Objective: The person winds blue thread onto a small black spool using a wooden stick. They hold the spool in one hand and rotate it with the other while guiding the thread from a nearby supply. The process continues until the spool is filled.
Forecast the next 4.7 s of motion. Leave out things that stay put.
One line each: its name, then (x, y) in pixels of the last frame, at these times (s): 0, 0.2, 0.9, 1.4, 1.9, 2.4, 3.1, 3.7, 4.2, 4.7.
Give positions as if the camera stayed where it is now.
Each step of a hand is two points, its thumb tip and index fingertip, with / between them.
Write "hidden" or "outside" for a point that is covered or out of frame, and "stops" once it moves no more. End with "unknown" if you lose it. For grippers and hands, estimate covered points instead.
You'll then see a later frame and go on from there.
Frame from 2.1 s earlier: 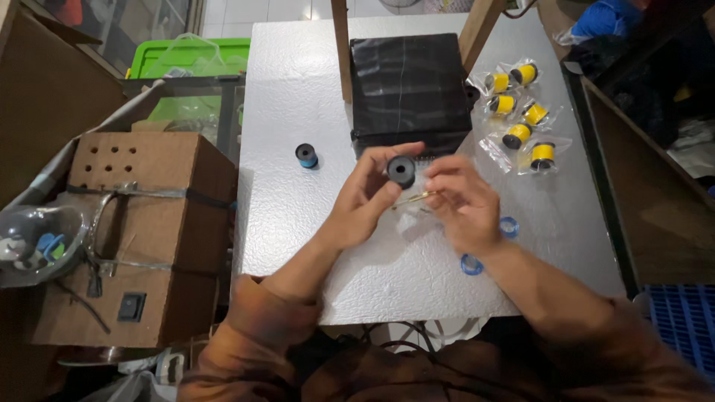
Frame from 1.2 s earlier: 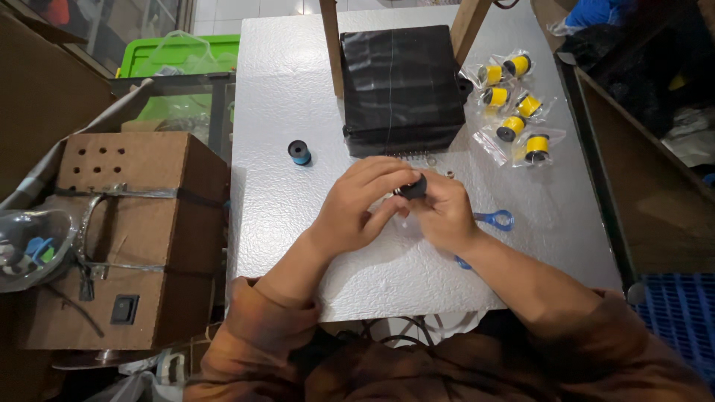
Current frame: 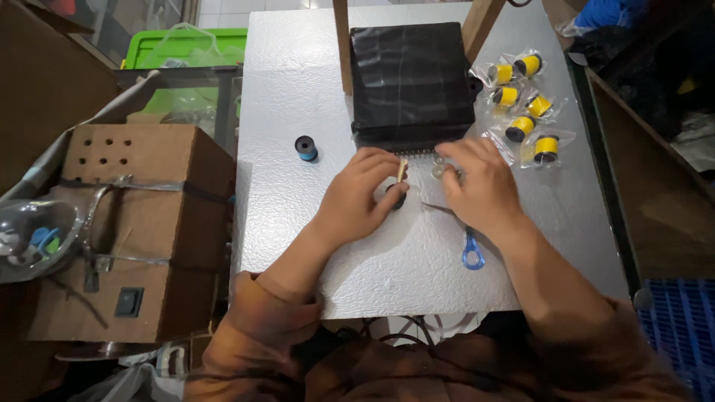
small black spool: (397, 198) (397, 198) (387, 181) (380, 170) (387, 182) (389, 184) (396, 186) hidden hidden hidden
long brass bolt: (402, 172) (404, 174) (368, 135) (344, 131) (378, 142) (387, 148) (365, 140) (403, 148) (419, 169) (424, 172)
metal washer: (438, 172) (438, 172) (438, 172) (438, 172) (438, 172) (438, 172) (438, 172) (446, 178) (447, 160) (436, 164)
left hand: (405, 184)/(404, 180) (399, 198)/(395, 196) (383, 163)/(391, 159) (365, 147)/(377, 151) (386, 167)/(391, 165) (392, 171)/(394, 173) (384, 163)/(399, 171) (389, 179)/(388, 175) (391, 188)/(390, 186) (404, 193)/(401, 193)
right hand: (449, 167)/(436, 151) (444, 183)/(431, 165) (447, 182)/(435, 178) (460, 176)/(443, 163) (448, 186)/(439, 179) (442, 182)/(436, 173) (483, 165)/(466, 159) (446, 185)/(446, 177) (452, 158)/(448, 147) (447, 163)/(440, 150)

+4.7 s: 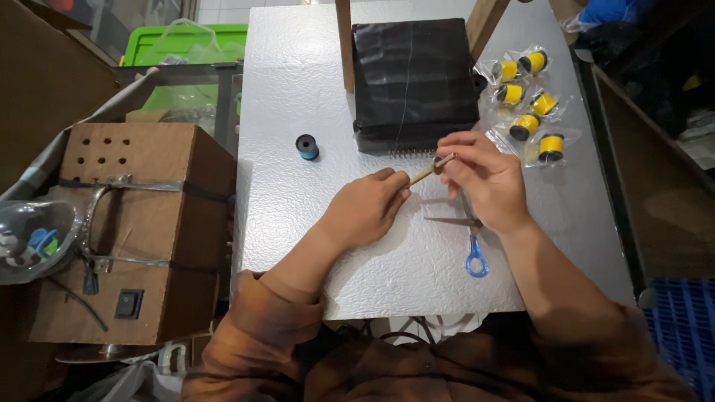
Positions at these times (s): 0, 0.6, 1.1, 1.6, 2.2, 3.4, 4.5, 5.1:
small black spool: hidden hidden hidden (395, 195) hidden (399, 199) (414, 207) (415, 208)
long brass bolt: (426, 172) (435, 170) (413, 178) (397, 163) (421, 178) (400, 168) (427, 179) (427, 181)
metal coil spring: (412, 152) (412, 152) (412, 152) (419, 150) (466, 172) (399, 179) hidden hidden
metal washer: (438, 164) (414, 194) hidden hidden hidden hidden hidden hidden
metal washer: hidden hidden hidden hidden hidden (459, 175) (436, 169) (431, 176)
left hand: (405, 193)/(402, 193) (414, 206)/(419, 176) (416, 186)/(424, 174) (405, 173)/(408, 158) (424, 186)/(431, 174) (412, 179)/(413, 168) (429, 192)/(435, 177) (429, 195)/(434, 174)
right hand: (449, 163)/(442, 150) (416, 191)/(415, 180) (416, 188)/(408, 175) (444, 165)/(442, 151) (463, 177)/(465, 164) (460, 186)/(454, 171) (439, 174)/(438, 162) (430, 179)/(428, 163)

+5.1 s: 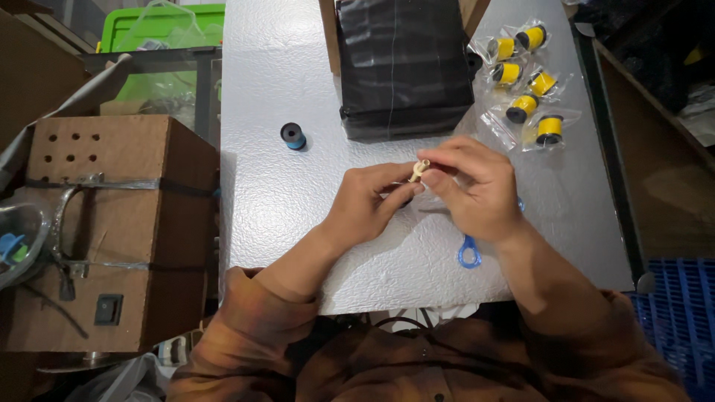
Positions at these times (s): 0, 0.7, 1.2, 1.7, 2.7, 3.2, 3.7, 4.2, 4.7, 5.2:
small brass nut: hidden (457, 154) (430, 166) (434, 164) (426, 162) (427, 159) (426, 160) (422, 160) stops
left hand: (420, 187)/(425, 164) (414, 181)/(421, 173) (419, 188)/(429, 178) (415, 195)/(426, 186) (413, 194)/(417, 193) (412, 193)/(415, 195) (415, 193)/(419, 194) (414, 192)/(416, 195) (413, 195)/(412, 200) (412, 193)/(412, 200)
right hand: (420, 171)/(418, 154) (457, 158)/(453, 152) (435, 165)/(425, 152) (425, 168)/(429, 151) (431, 159)/(418, 149) (413, 180)/(432, 157) (423, 186)/(418, 150) (428, 192)/(424, 142) (432, 193)/(421, 154) (442, 185)/(437, 164)

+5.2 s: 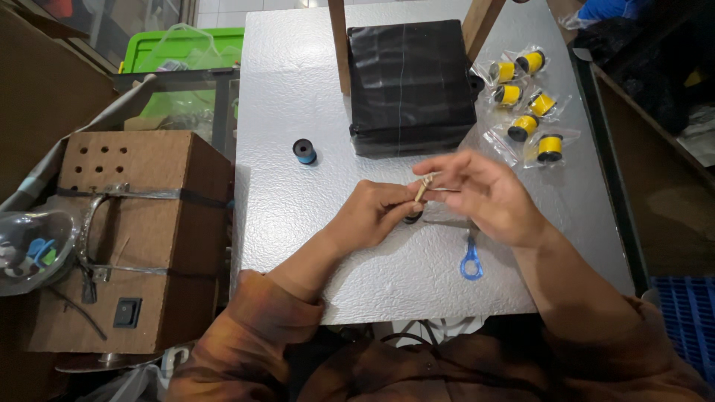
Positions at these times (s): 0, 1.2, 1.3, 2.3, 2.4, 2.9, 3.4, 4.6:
small black spool: (411, 217) (411, 217) (412, 217) (410, 217) (411, 218) (412, 219) (411, 219) (300, 313)
long brass bolt: (421, 191) (421, 189) (422, 192) (421, 191) (421, 192) (422, 195) (422, 195) (276, 255)
small brass nut: (427, 180) (426, 177) (427, 181) (426, 181) (427, 182) (428, 186) (427, 185) (248, 255)
left hand: (419, 205)/(418, 213) (421, 206)/(426, 204) (422, 205)/(429, 199) (420, 206)/(429, 197) (420, 207)/(430, 198) (422, 208)/(431, 198) (422, 208)/(431, 198) (290, 277)/(298, 261)
right hand: (447, 198)/(442, 179) (442, 194)/(449, 173) (472, 177)/(473, 161) (487, 176)/(469, 150) (479, 181)/(458, 144) (499, 171)/(468, 148) (491, 169)/(463, 150) (287, 259)/(252, 236)

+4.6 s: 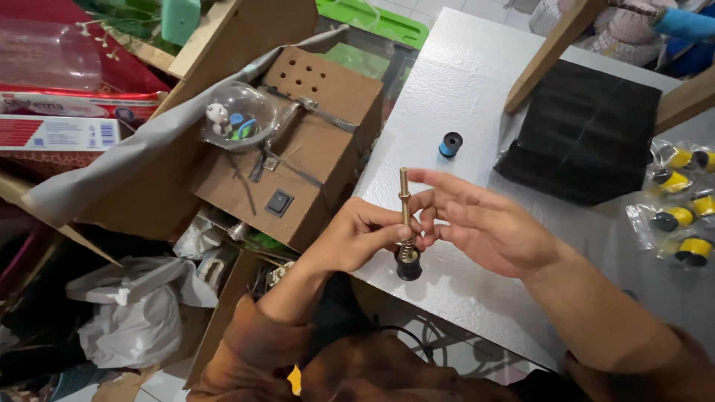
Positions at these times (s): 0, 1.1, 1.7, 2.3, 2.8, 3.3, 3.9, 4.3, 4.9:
small black spool: (409, 268) (376, 274) (376, 279) (382, 290) (374, 280) (370, 272) (362, 272) (361, 271) (349, 264)
long brass bolt: (406, 210) (371, 221) (371, 223) (368, 223) (369, 221) (367, 222) (359, 222) (358, 224) (364, 213)
metal coil spring: (408, 249) (375, 260) (376, 263) (378, 267) (372, 262) (369, 259) (362, 260) (361, 261) hidden
small brass nut: (404, 195) (368, 215) (368, 222) (364, 222) (369, 220) (368, 228) (361, 233) (359, 235) (362, 224)
left hand: (411, 233)/(423, 222) (381, 244)/(390, 232) (383, 246)/(392, 233) (383, 248)/(395, 242) (377, 243)/(387, 233) (375, 242)/(384, 233) (367, 243)/(376, 235) (366, 243)/(373, 235) (364, 229)/(374, 233)
right hand: (447, 209)/(408, 182) (416, 202)/(382, 213) (415, 200)/(396, 214) (412, 199)/(377, 212) (419, 178)/(389, 174) (404, 179)/(370, 170) (395, 180)/(357, 174) (385, 186)/(356, 174) (364, 209)/(349, 207)

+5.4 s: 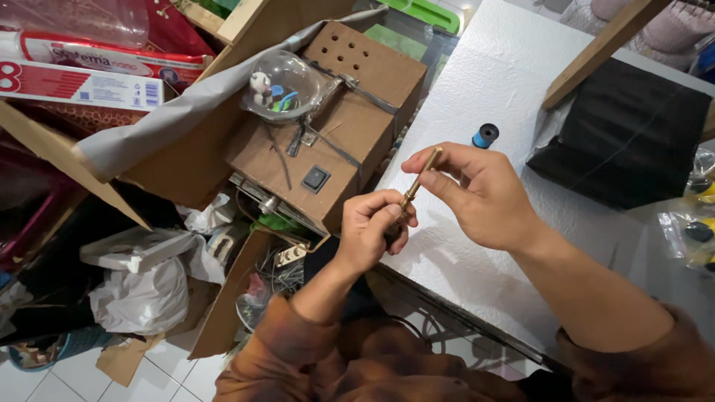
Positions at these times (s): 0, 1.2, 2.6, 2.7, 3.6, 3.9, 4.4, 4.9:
small black spool: (391, 233) (450, 238) (692, 171) (689, 169) (654, 178) (672, 189) (665, 196) (660, 187)
long brass bolt: (416, 185) (488, 193) (675, 216) (667, 225) (650, 208) (645, 198) (639, 200) (627, 199)
metal coil spring: hidden hidden (672, 210) (666, 214) (648, 208) (643, 206) (635, 201) (627, 197)
small brass nut: (409, 197) (473, 206) (682, 225) (669, 228) hidden hidden hidden hidden
left hand: (398, 205)/(411, 212) (461, 210)/(471, 225) (690, 198)/outside (680, 200)/(704, 142) (667, 202)/(675, 172) (678, 212)/(693, 182) (674, 220)/(680, 189) (634, 213)/(649, 175)
right hand: (419, 172)/(409, 166) (498, 185)/(490, 184) (674, 250)/(661, 244) (659, 252)/(637, 248) (641, 218)/(627, 220) (620, 222)/(607, 230) (601, 227)/(604, 220) (617, 241)/(611, 235)

